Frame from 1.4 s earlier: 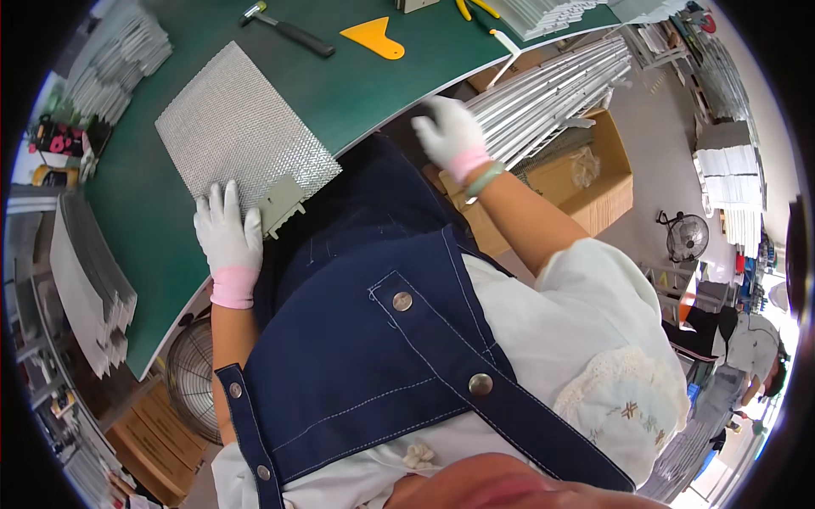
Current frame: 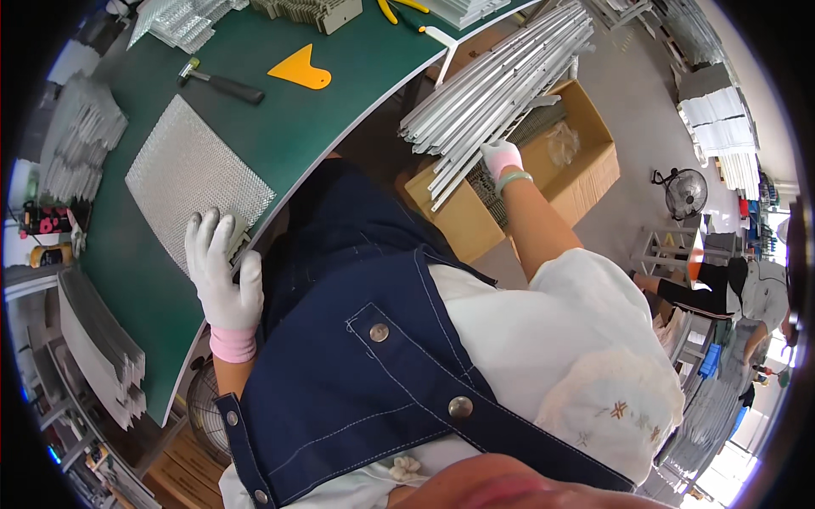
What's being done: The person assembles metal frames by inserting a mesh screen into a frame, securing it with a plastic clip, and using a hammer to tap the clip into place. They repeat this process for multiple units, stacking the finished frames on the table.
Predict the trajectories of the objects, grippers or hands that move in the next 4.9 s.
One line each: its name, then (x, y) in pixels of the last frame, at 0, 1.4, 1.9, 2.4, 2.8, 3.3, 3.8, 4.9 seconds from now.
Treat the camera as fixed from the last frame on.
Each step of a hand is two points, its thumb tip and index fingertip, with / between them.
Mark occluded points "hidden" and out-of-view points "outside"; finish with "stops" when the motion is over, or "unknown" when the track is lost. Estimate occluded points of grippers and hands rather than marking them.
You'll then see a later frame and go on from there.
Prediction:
bendable aluminum frame strip: hidden (277, 364) (289, 341) (278, 270) (281, 255) (293, 268) (299, 292) (288, 303)
left hand: (245, 250)/(225, 217) (61, 334)/(90, 314) (180, 319)/(171, 296) (175, 263)/(169, 267) (180, 248)/(174, 257) (210, 294)/(201, 312) (232, 319)/(242, 314) (228, 339)/(239, 320)
right hand: (481, 141)/(486, 149) (448, 96)/(423, 52) (438, 151)/(426, 89) (254, 168)/(229, 132) (246, 164)/(237, 124) (259, 174)/(269, 141) (295, 214)/(302, 204) (280, 214)/(281, 213)

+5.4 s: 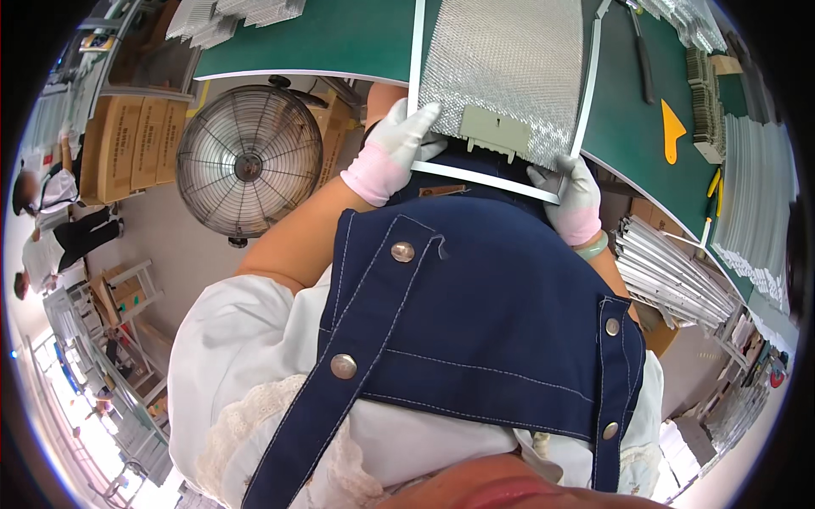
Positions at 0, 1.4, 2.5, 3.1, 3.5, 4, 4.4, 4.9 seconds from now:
silver mesh screen with gray-green plastic clip: (506, 66) (501, 90) (497, 96) (498, 96) (500, 96) stops
left hand: (429, 111)/(434, 104) (445, 137)/(438, 99) (429, 113)/(435, 111) (432, 114)/(438, 112) (435, 116)/(441, 112) (443, 117)/(451, 116) (438, 107)/(443, 105) (438, 110)/(443, 110)
right hand: (564, 152)/(556, 140) (551, 150)/(548, 139) (549, 184)/(542, 181) (550, 182)/(541, 169) (550, 179)/(538, 166) (568, 157)/(550, 148) (554, 154)/(543, 155) (563, 161)/(545, 162)

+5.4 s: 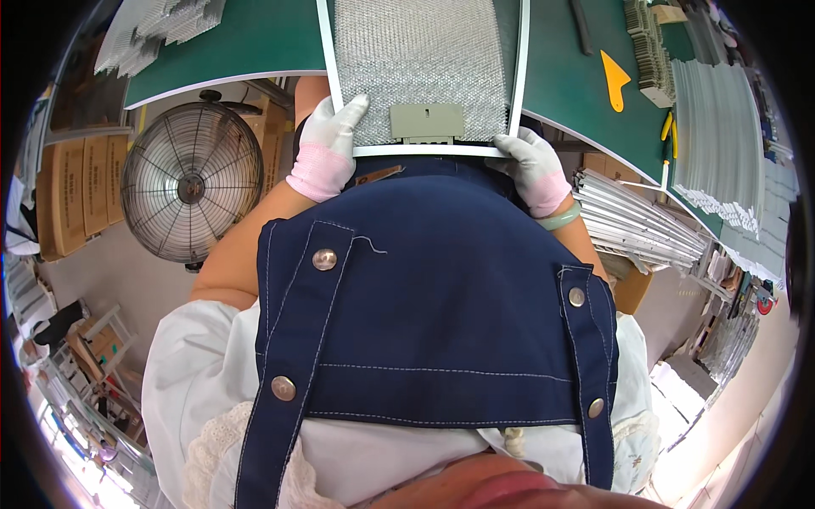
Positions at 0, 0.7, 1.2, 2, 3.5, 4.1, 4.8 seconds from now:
silver mesh screen with gray-green plastic clip: (422, 60) (424, 61) (422, 60) (425, 60) (432, 49) (434, 51) (439, 53)
bendable aluminum frame strip: (429, 150) (428, 149) (427, 149) (430, 147) (426, 134) (426, 138) (437, 137)
left hand: (361, 95)/(366, 95) (362, 93)/(369, 90) (361, 97)/(369, 87) (365, 94)/(376, 86) (368, 92)/(377, 91) (376, 103)/(385, 103) (392, 107)/(404, 118)
right hand: (499, 131)/(493, 133) (502, 136)/(493, 131) (508, 119)/(479, 111) (488, 117)/(482, 104) (488, 119)/(476, 115) (480, 127)/(468, 135) (492, 122)/(483, 124)

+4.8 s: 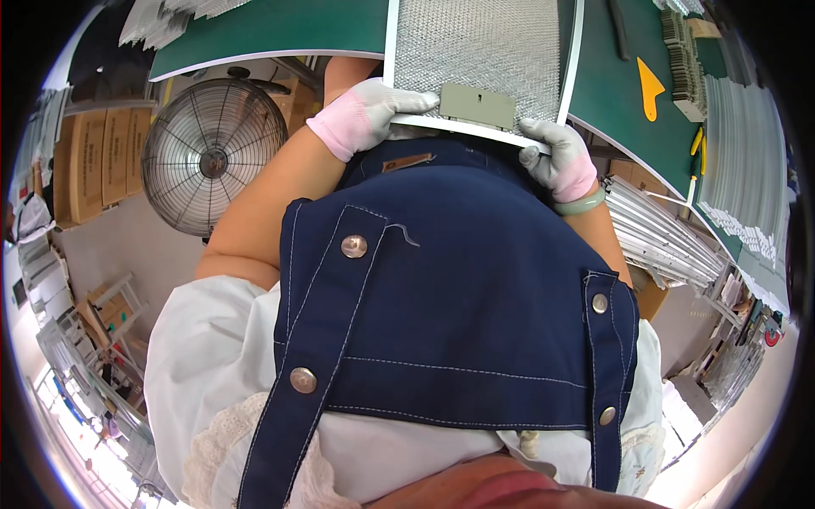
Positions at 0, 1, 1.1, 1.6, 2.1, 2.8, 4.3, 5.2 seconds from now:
silver mesh screen with gray-green plastic clip: (479, 45) (470, 46) (481, 37) (505, 2) outside outside (523, 103) (497, 122)
bendable aluminum frame strip: (471, 129) (452, 162) (457, 162) (459, 176) (453, 169) (466, 197) (652, 240) (674, 253)
left hand: (428, 94)/(439, 106) (393, 43)/(408, 50) (401, 39)/(407, 41) outside outside outside (477, 148)/(529, 85) (642, 89)/(602, 36)
right hand: (527, 119)/(519, 120) (541, 108)/(520, 92) (548, 115)/(530, 95) (574, 124)/(565, 83) (574, 133)/(568, 85) (586, 142)/(577, 82) (649, 88)/(653, 94) (668, 91)/(658, 80)

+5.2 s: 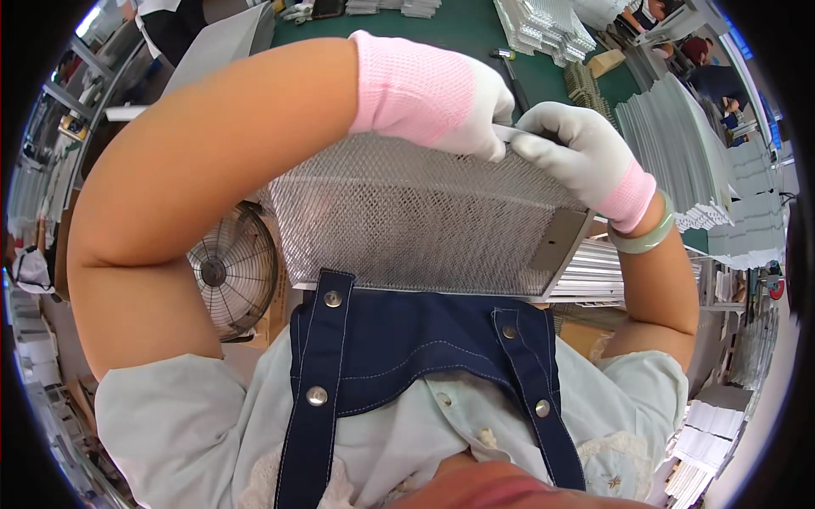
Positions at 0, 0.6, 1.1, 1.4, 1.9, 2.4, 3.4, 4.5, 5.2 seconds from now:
silver mesh screen with gray-green plastic clip: (414, 210) (412, 218) (410, 218) (416, 218) (412, 213) (408, 223) (473, 86) (469, 67) (457, 38)
bendable aluminum frame strip: (570, 252) (561, 261) (561, 260) (566, 263) (567, 251) (563, 246) (426, 154) (426, 145) (441, 119)
left hand: (497, 153)/(470, 130) (449, 149)/(425, 126) (441, 152)/(433, 133) (394, 146)/(387, 126) (361, 134)/(354, 123) (357, 164)/(350, 133) (408, 78)/(413, 50) outside outside
right hand: (518, 144)/(518, 140) (491, 149)/(521, 144) (475, 146)/(505, 143) (489, 148)/(507, 144) (435, 139)/(460, 138) (422, 148)/(445, 144) (489, 152)/(490, 128) (472, 159)/(467, 138) outside

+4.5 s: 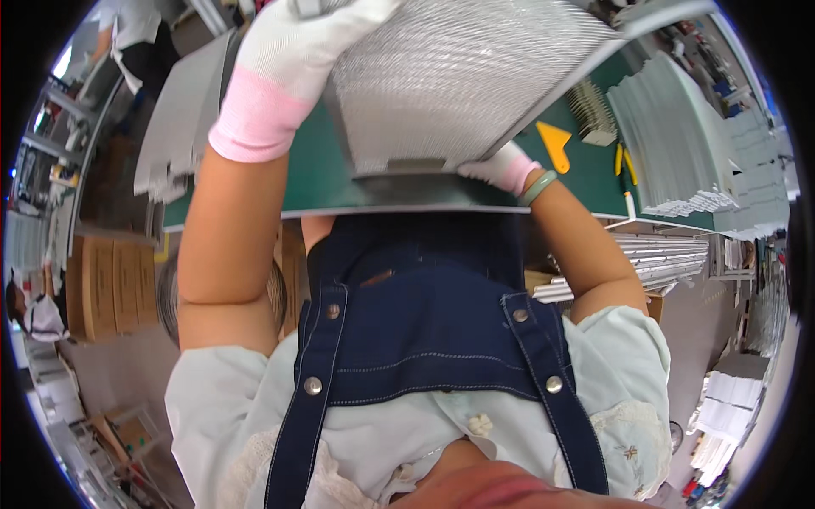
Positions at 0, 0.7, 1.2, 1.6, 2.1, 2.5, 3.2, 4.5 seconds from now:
silver mesh screen with gray-green plastic clip: (446, 83) (425, 60) (422, 62) (420, 59) (438, 155) (433, 161) (434, 158) (423, 171)
bendable aluminum frame strip: (410, 173) (417, 156) (412, 155) (408, 157) (417, 283) (417, 289) stops
left hand: (368, 7)/outside outside outside outside (385, 62)/(398, 57) (381, 66)/(395, 60) (376, 53)/(342, 22) (368, 69)/(352, 37)
right hand: (463, 172)/(456, 150) outside (537, 1)/outside (534, 7)/outside (511, 65)/(491, 30) (497, 68)/(482, 41) (513, 67)/(502, 47) (431, 60)/(439, 47)

